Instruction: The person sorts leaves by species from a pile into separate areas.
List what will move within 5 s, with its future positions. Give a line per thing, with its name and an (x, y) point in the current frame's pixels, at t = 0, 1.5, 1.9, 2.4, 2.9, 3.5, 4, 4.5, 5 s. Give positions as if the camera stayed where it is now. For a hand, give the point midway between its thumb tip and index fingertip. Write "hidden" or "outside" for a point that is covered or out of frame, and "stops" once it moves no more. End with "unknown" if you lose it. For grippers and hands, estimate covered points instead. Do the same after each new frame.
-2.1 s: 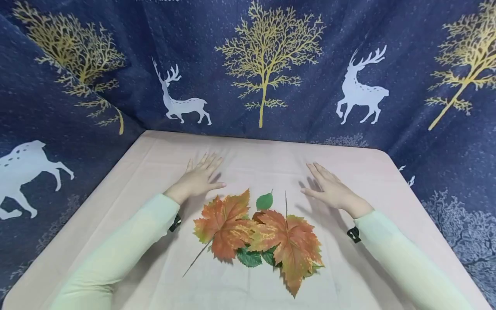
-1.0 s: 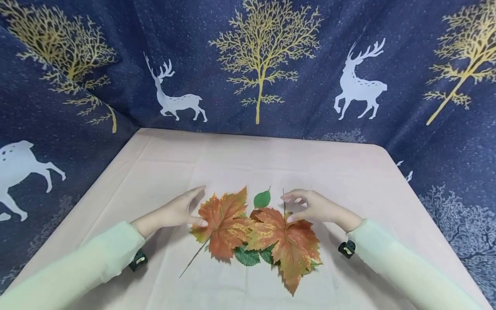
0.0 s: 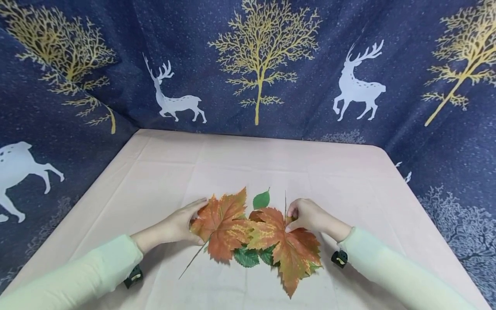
orange maple leaf: (288, 242) (293, 209) (303, 195) (319, 176) (333, 166) (341, 167) stops
right hand: (287, 225) (301, 200) (313, 188) (330, 175) (345, 167) (358, 167) stops

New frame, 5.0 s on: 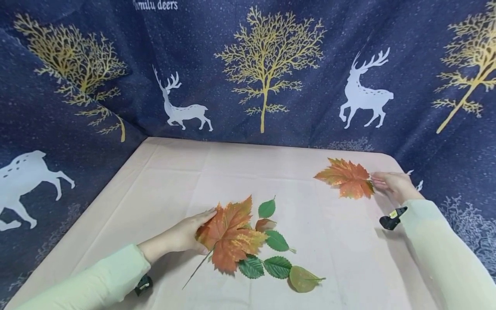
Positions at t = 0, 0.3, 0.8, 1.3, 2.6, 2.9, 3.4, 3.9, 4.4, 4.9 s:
right hand: (370, 175) (368, 173) (359, 170) (341, 169) (297, 185) (278, 199) (255, 211) (243, 214) (234, 224) (232, 218)

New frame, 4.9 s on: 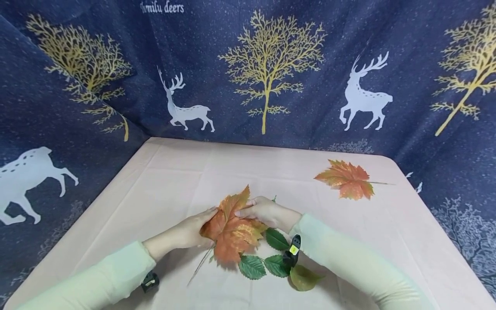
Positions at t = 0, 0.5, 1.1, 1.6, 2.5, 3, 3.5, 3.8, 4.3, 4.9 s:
orange maple leaf: (233, 226) (239, 210) (256, 194) (281, 178) (317, 168) (334, 170) (345, 171) (353, 174) (359, 179) (353, 179)
small green leaf: hidden (223, 243) (223, 243) (223, 243) (223, 236) stops
left hand: (213, 227) (216, 230) (216, 229) (223, 235) (221, 236) (219, 231) stops
right hand: (234, 217) (243, 201) (264, 185) (288, 171) (324, 162) (346, 164) (356, 167) (359, 162) (373, 173) (374, 174)

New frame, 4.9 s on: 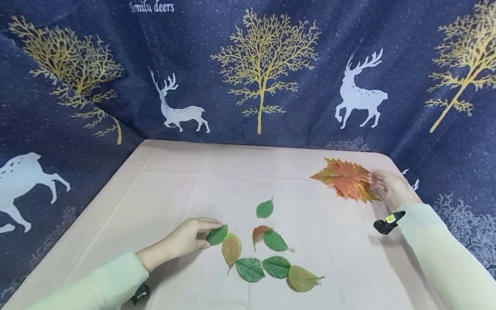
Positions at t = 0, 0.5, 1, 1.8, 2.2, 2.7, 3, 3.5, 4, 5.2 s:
right hand: (370, 172) (361, 171) (354, 170) (338, 176) (331, 189) (315, 218) (310, 234) (302, 267) (305, 284) (301, 278)

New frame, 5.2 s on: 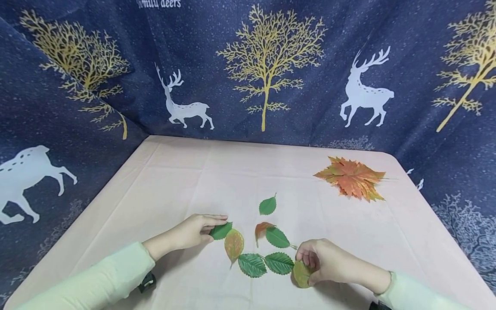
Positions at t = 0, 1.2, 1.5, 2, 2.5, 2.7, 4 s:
yellow-green oval leaf: (302, 274) (298, 231) (297, 206) (300, 181) (296, 168) stops
right hand: (303, 275) (302, 232) (299, 206) (303, 181) (299, 167) (298, 165) (301, 160)

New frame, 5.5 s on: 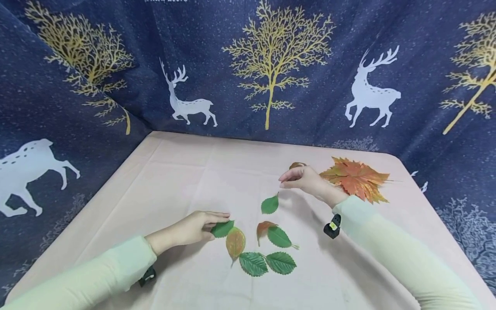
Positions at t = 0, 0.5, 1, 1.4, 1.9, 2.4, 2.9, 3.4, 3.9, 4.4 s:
reddish-brown oval leaf: (264, 228) (264, 228) (264, 228) (264, 228) (264, 228) (264, 233) (267, 234) (270, 238) (271, 240) (269, 236)
right hand: (280, 183) (271, 191) (264, 204) (262, 215) (262, 219) (262, 224) (264, 231) (267, 232) (268, 232) (269, 229)

